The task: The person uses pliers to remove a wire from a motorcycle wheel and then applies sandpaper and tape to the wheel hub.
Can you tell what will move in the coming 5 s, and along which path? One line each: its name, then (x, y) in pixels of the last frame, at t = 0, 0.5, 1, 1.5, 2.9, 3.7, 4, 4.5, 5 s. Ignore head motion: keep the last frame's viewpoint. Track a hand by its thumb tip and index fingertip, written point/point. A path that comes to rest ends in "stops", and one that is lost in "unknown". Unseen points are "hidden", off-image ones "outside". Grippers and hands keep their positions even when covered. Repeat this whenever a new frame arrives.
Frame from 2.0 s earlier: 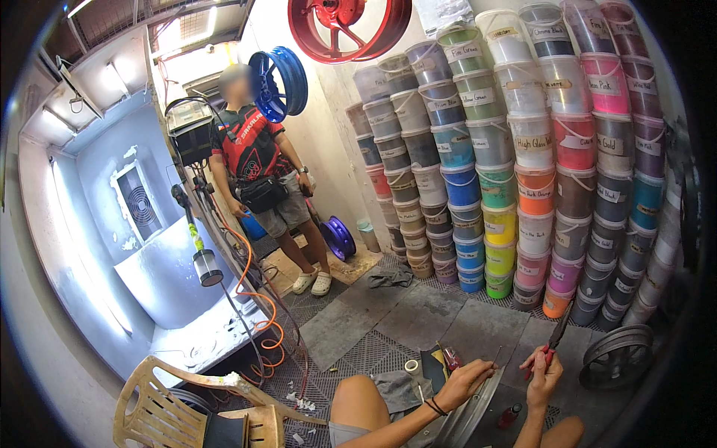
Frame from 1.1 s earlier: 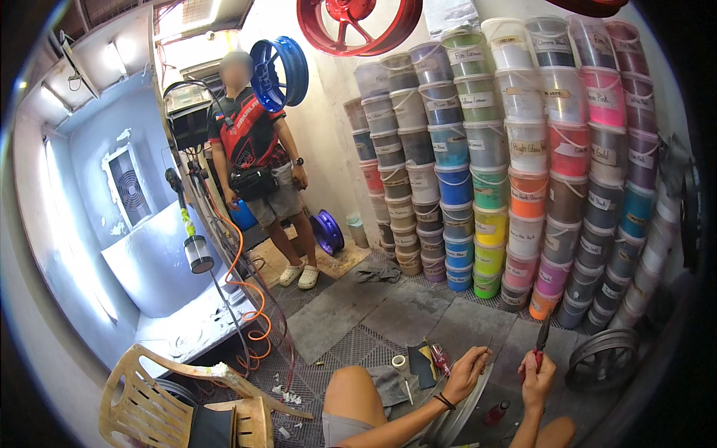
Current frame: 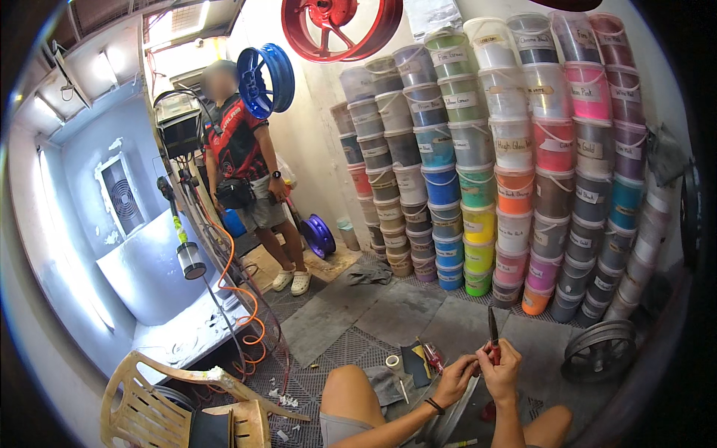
red-handled long-nose pliers: (494, 342) (505, 344) (519, 340) (512, 339) (524, 338) (525, 335) (509, 335) (500, 337) (498, 340)
right hand: (481, 352)/(488, 351) (487, 348)/(493, 348) (500, 341)/(503, 342) (495, 344)/(501, 344) (517, 339)/(519, 348) (525, 350)/(537, 349) (514, 352)/(526, 347) (508, 351)/(519, 345) (507, 353)/(517, 347)

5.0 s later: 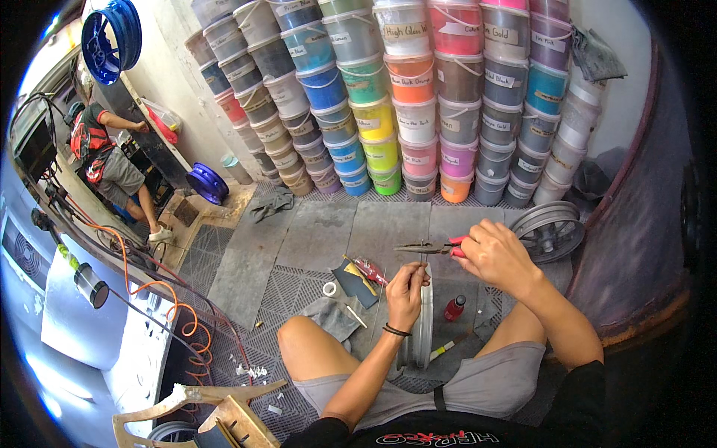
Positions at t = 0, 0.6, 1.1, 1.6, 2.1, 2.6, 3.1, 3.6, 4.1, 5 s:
red-handled long-nose pliers: (446, 249) (445, 251) (454, 252) (454, 276) (440, 270) (446, 297) (433, 301) (494, 291) (543, 263) (554, 223)
silver motorcycle wheel: (418, 329) (418, 329) (418, 329) (418, 329) (418, 329) (420, 313) (414, 313) (417, 285) (399, 232) (390, 227)
thin metal wire: (421, 260) (422, 262) (424, 258) (411, 265) (396, 272) (379, 291) (394, 314) (383, 259) hidden hidden
left hand: (420, 269)/(423, 266) (420, 269)/(424, 266) (433, 257)/(427, 234) (432, 281)/(429, 260) (400, 265)/(396, 251) (344, 262)/(334, 255) (392, 306)/(386, 310) (389, 257)/(384, 276) (385, 199)/(374, 215) (380, 242)/(357, 236)
right hand: (462, 260)/(472, 252) (462, 264)/(471, 256) (466, 259)/(465, 243) (463, 291)/(474, 286) (451, 287)/(458, 293) (431, 306)/(438, 308) (418, 312)/(427, 313) (481, 291)/(478, 296) (538, 247)/(538, 253) (543, 213)/(548, 219)

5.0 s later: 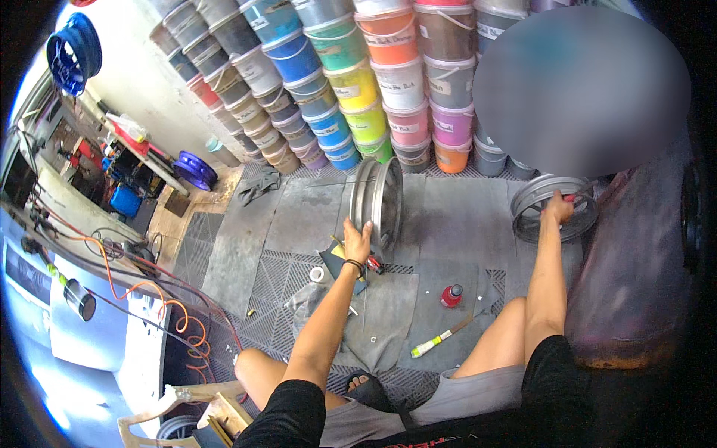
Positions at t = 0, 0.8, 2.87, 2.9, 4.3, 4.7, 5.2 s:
red-handled long-nose pliers: (567, 199) (466, 211) (421, 299) (420, 303) (407, 337) (404, 336) (399, 333)
silver motorcycle wheel: (553, 208) (425, 248) (344, 315) stops
thin metal wire: hidden hidden (373, 317) (371, 320) (348, 337) (346, 336) (340, 335)
left hand: (369, 222)/(345, 216) (377, 291)/(375, 289) (358, 347)/(363, 341) (358, 348)/(363, 342) (369, 349)/(377, 337) (366, 347)/(374, 334) (362, 343)/(370, 329)
right hand: (554, 188)/(560, 195) (450, 218)/(452, 216) (439, 326)/(457, 313) (440, 328)/(457, 316) (443, 354)/(459, 351) (438, 353)/(453, 346) (433, 347)/(446, 343)

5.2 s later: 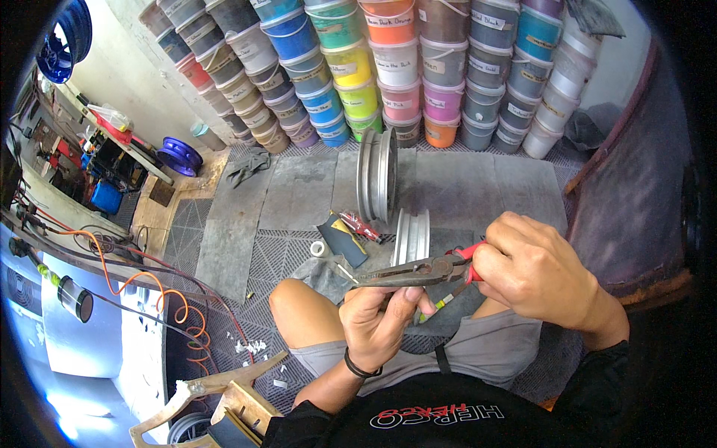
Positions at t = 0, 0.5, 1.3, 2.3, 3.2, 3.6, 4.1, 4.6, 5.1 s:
red-handled long-nose pliers: (450, 268) (436, 251) (438, 275) (450, 277) (454, 280) (448, 320) (451, 293) (443, 303) (443, 294)
thin metal wire: (392, 281) (377, 261) (383, 257) (392, 284) (382, 280) (401, 300) (388, 256) (345, 229) (307, 219)
left hand: (414, 285)/(421, 270) (403, 261)/(395, 231) (402, 276)/(406, 252) (405, 298)/(397, 253) (410, 293)/(399, 253) (408, 322)/(396, 295) (362, 277)/(376, 253) (370, 264)/(382, 250) (349, 261)/(354, 242)
right hand: (481, 276)/(494, 268) (458, 256)/(459, 241) (446, 301)/(440, 293) (467, 271)/(462, 241) (455, 291)/(458, 276) (444, 353)/(446, 349) (433, 318)/(436, 313) (422, 322)/(423, 310) (432, 311)/(424, 290)

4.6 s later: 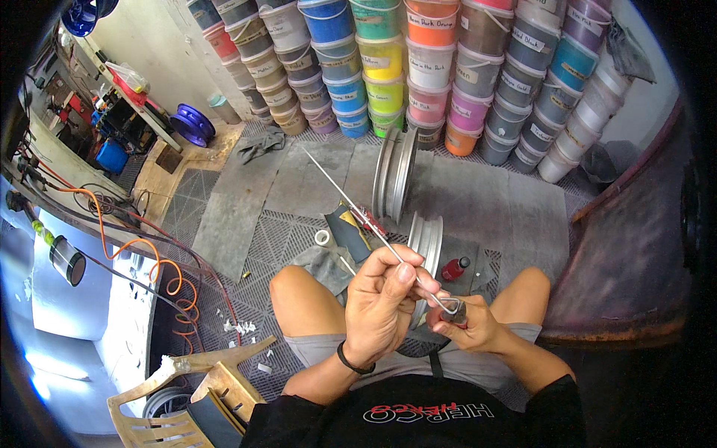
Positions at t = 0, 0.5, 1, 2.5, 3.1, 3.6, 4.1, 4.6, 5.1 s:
red-handled long-nose pliers: (451, 314) (453, 305) (450, 316) (418, 329) (419, 317) (412, 322) (400, 338) stops
thin metal wire: (375, 230) (339, 214) (388, 216) (388, 242) (370, 231) (365, 211) (362, 204) (371, 194) (384, 200)
left hand: (397, 269)/(410, 256) (378, 264)/(384, 245) (399, 261)/(412, 248) (398, 285)/(384, 287) (376, 268)/(383, 267) (388, 263)/(390, 256) (374, 261)/(380, 274) (379, 267)/(384, 280) (384, 268)/(388, 276)
right hand: (429, 331)/(431, 319) (440, 321)/(435, 299) (436, 333)/(431, 314) (409, 337)/(417, 330) (412, 327)/(413, 319) (402, 340)/(402, 330) (388, 355)/(389, 351) stops

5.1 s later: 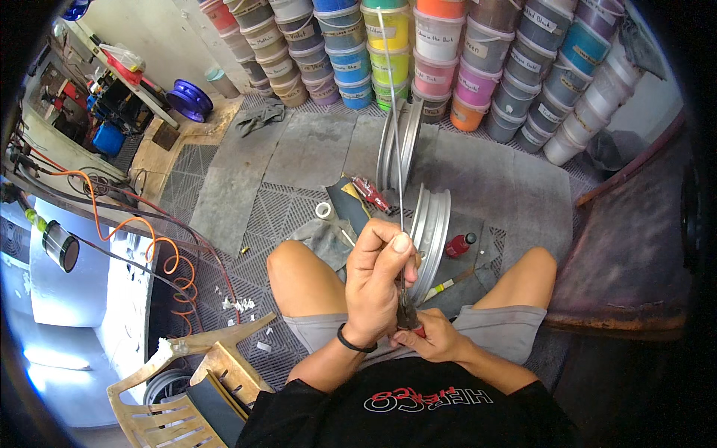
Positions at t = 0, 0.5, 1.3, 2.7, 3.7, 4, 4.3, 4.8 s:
red-handled long-nose pliers: (408, 319) (419, 309) (420, 311) (456, 276) (458, 279) (454, 277) (444, 266) (488, 250)
thin metal wire: (399, 162) (412, 165) (426, 166) (436, 167) (446, 170) (436, 171) (403, 165) (373, 255)
left hand: (398, 238)/(402, 247) (416, 243)/(419, 246) (423, 239)/(428, 250) (422, 247)/(413, 245) (424, 256)/(418, 250) (419, 251)/(413, 251) (398, 236)/(394, 235) (348, 267)/(347, 263)
right hand: (394, 339)/(390, 328) (405, 325)/(401, 310) (402, 321)/(399, 299) (474, 278)/(469, 256) (478, 278)/(480, 270) (477, 277)/(479, 269) (463, 271)/(464, 263) (474, 255)/(472, 259)

